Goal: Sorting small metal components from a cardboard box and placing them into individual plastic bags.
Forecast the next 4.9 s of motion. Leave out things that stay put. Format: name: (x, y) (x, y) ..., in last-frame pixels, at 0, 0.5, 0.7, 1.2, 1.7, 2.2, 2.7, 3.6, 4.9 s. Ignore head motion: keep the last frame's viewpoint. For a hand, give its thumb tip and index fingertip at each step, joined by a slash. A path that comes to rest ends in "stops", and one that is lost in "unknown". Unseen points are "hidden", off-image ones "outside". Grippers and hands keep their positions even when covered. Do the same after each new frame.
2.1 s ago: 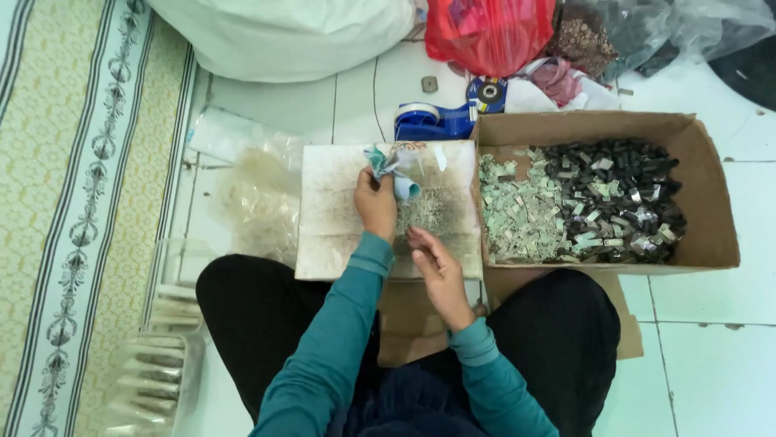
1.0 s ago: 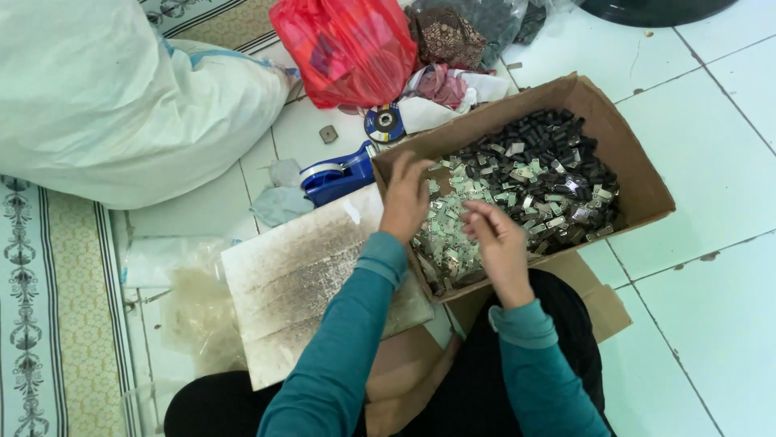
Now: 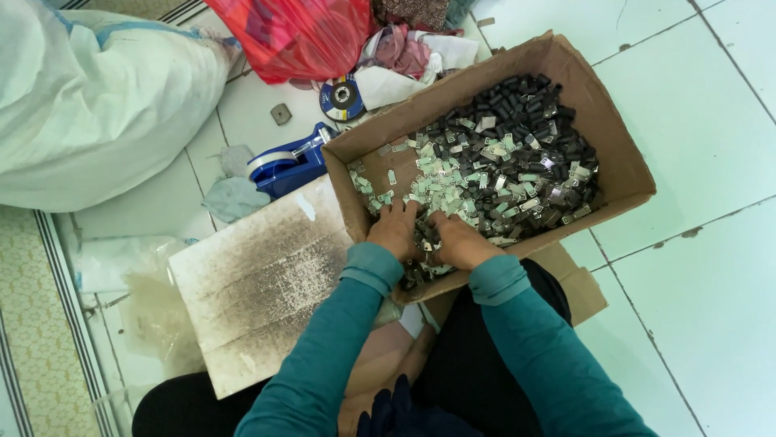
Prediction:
left hand: (423, 254)/(415, 214) (408, 248)/(419, 222) (407, 243)/(418, 211) (416, 233)/(414, 204) (409, 250)/(415, 204) (419, 256)/(421, 233) (418, 238)/(411, 219) (425, 239)/(421, 213) (424, 236)/(425, 221)
right hand: (431, 259)/(432, 225) (434, 254)/(432, 229) (435, 245)/(433, 221) (439, 228)/(427, 218) (446, 236)/(436, 202) (449, 247)/(435, 225) (430, 223)/(421, 202) (464, 224)/(468, 221) (460, 213)/(441, 191)

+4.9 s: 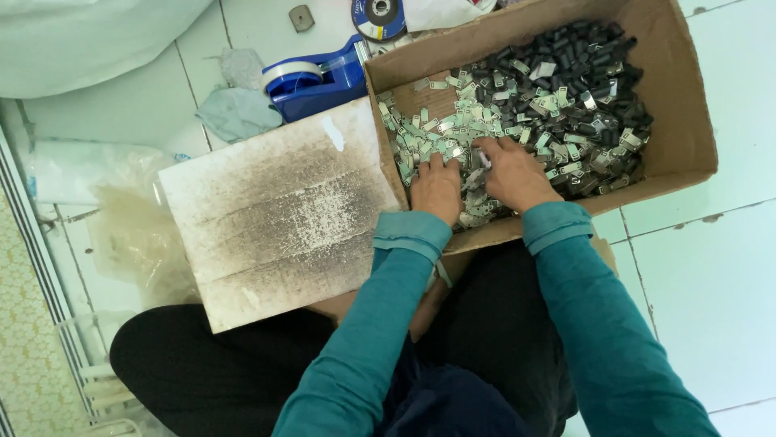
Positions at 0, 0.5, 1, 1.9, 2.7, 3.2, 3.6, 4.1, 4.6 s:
flat metal strip: hidden (463, 166) (470, 150) (309, 206) (309, 206) (309, 206) (309, 206) hidden hidden
flat metal strip: hidden hidden hidden hidden hidden (468, 158) (390, 176) (308, 221) hidden
left hand: (448, 189)/(451, 173) (452, 190)/(448, 169) (465, 157)/(473, 139) (351, 199)/(354, 172) (455, 192)/(453, 174) (455, 166)/(462, 147) (385, 199)/(379, 170) (382, 205)/(386, 179) (455, 192)/(452, 170)
right hand: (495, 168)/(478, 142) (470, 179)/(469, 161) (470, 164)/(472, 161) (387, 188)/(374, 174) (470, 171)/(475, 166) (471, 160)/(471, 153) (392, 181)/(389, 167) (442, 154)/(436, 142) (478, 166)/(481, 147)

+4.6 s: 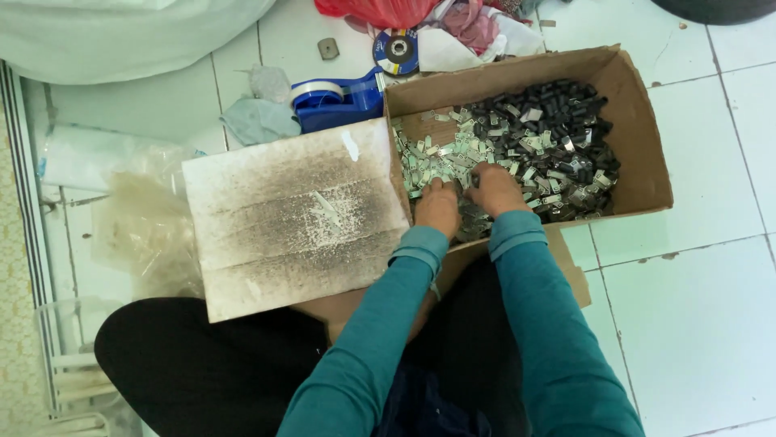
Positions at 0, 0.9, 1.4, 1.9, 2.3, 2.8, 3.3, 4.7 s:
flat metal strip: hidden hidden hidden hidden (454, 181) (324, 210) (323, 210) hidden
left hand: (450, 212)/(448, 192) (445, 192)/(445, 173) (442, 194)/(439, 173) (442, 189)/(441, 166) (443, 181)/(458, 161) (295, 225)/(295, 197) (437, 194)/(442, 189) (324, 234)/(320, 221)
right hand: (473, 189)/(476, 174) (471, 187)/(473, 177) (464, 186)/(462, 169) (460, 182)/(454, 179) (456, 192)/(460, 185) (346, 212)/(341, 203) (459, 196)/(451, 190) (340, 221)/(332, 213)

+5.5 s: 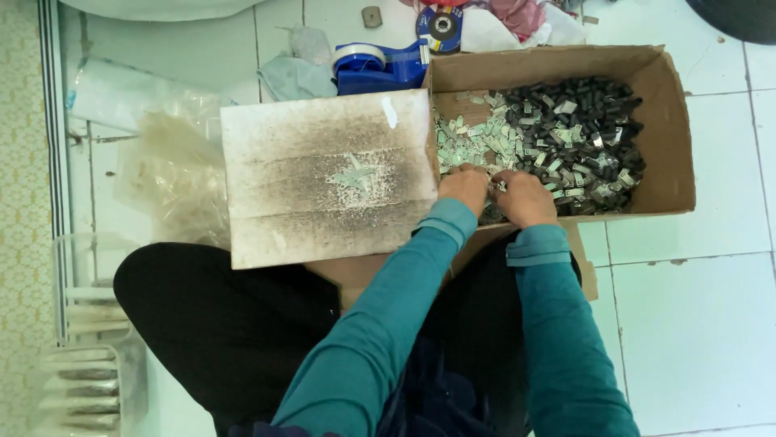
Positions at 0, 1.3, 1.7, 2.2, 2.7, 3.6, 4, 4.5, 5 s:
flat metal strip: hidden hidden hidden (481, 163) (373, 171) hidden hidden hidden hidden
left hand: (472, 191)/(474, 174) (468, 180)/(476, 152) (464, 177)/(475, 152) (471, 165)/(488, 150) (364, 178)/(376, 162) (467, 194)/(467, 189) (470, 181)/(476, 167) (432, 177)/(448, 169) (397, 170)/(411, 153)
right hand: (495, 189)/(493, 180) (515, 177)/(510, 165) (475, 190)/(476, 178) (492, 168)/(490, 164) (396, 166)/(388, 155) (491, 195)/(486, 190) (497, 173)/(492, 169) (456, 171)/(450, 161) (474, 154)/(467, 144)

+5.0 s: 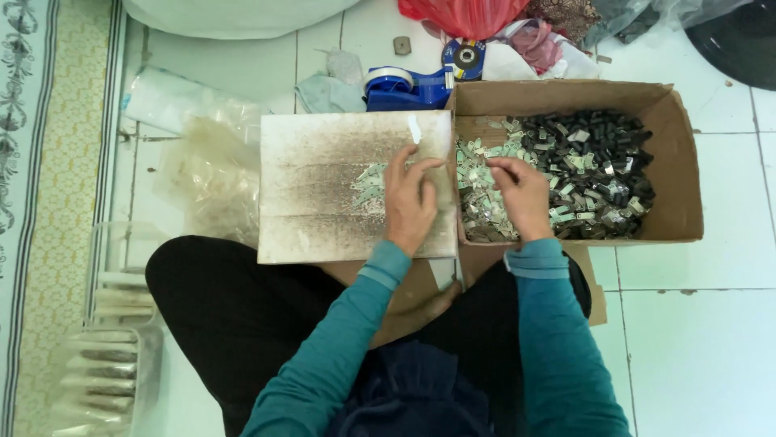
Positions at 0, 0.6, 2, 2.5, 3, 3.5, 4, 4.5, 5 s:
flat metal strip: hidden hidden (469, 178) (391, 175) hidden hidden hidden hidden hidden
left hand: (425, 178)/(440, 163) (492, 214)/(491, 205) (470, 199)/(469, 168) (388, 186)/(396, 167) (485, 228)/(483, 215) (482, 219)/(482, 212) (493, 197)/(501, 180) (498, 178)/(505, 170) (503, 187)/(511, 180)
right hand: (496, 170)/(490, 161) (516, 210)/(515, 195) (478, 177)/(472, 167) (473, 177)/(466, 166) (505, 229)/(499, 198) (505, 231)/(498, 217) (510, 206)/(510, 189) (508, 203)/(508, 191) (519, 194)/(517, 183)

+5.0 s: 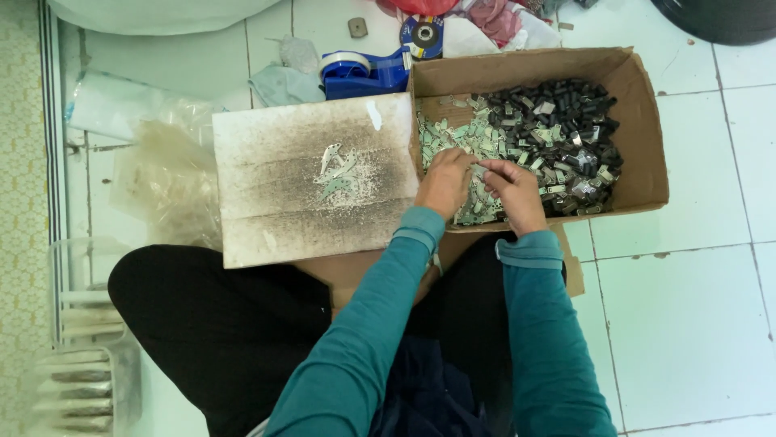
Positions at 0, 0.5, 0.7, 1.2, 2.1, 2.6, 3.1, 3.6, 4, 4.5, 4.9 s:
flat metal strip: (478, 170) (366, 175) hidden hidden hidden hidden hidden hidden hidden hidden hidden
flat metal strip: hidden hidden hidden hidden (472, 169) (356, 181) hidden hidden hidden hidden hidden
left hand: (469, 169)/(476, 161) (353, 182)/(354, 166) (335, 179)/(339, 159) (451, 198)/(452, 191) (463, 173)/(472, 164) (351, 195)/(350, 176) (449, 190)/(459, 179) (446, 205)/(440, 213) (441, 202)/(437, 213) (450, 209)/(456, 203) (287, 220)/(281, 202)
right hand: (484, 175)/(481, 164) (378, 177)/(372, 165) (390, 170)/(382, 161) (485, 170)/(477, 158) (481, 169)/(480, 161) (364, 177)/(358, 157) (485, 166)/(483, 157) (446, 176)/(438, 158) (448, 179)/(451, 173) (454, 159)/(460, 162) (348, 189)/(351, 179)

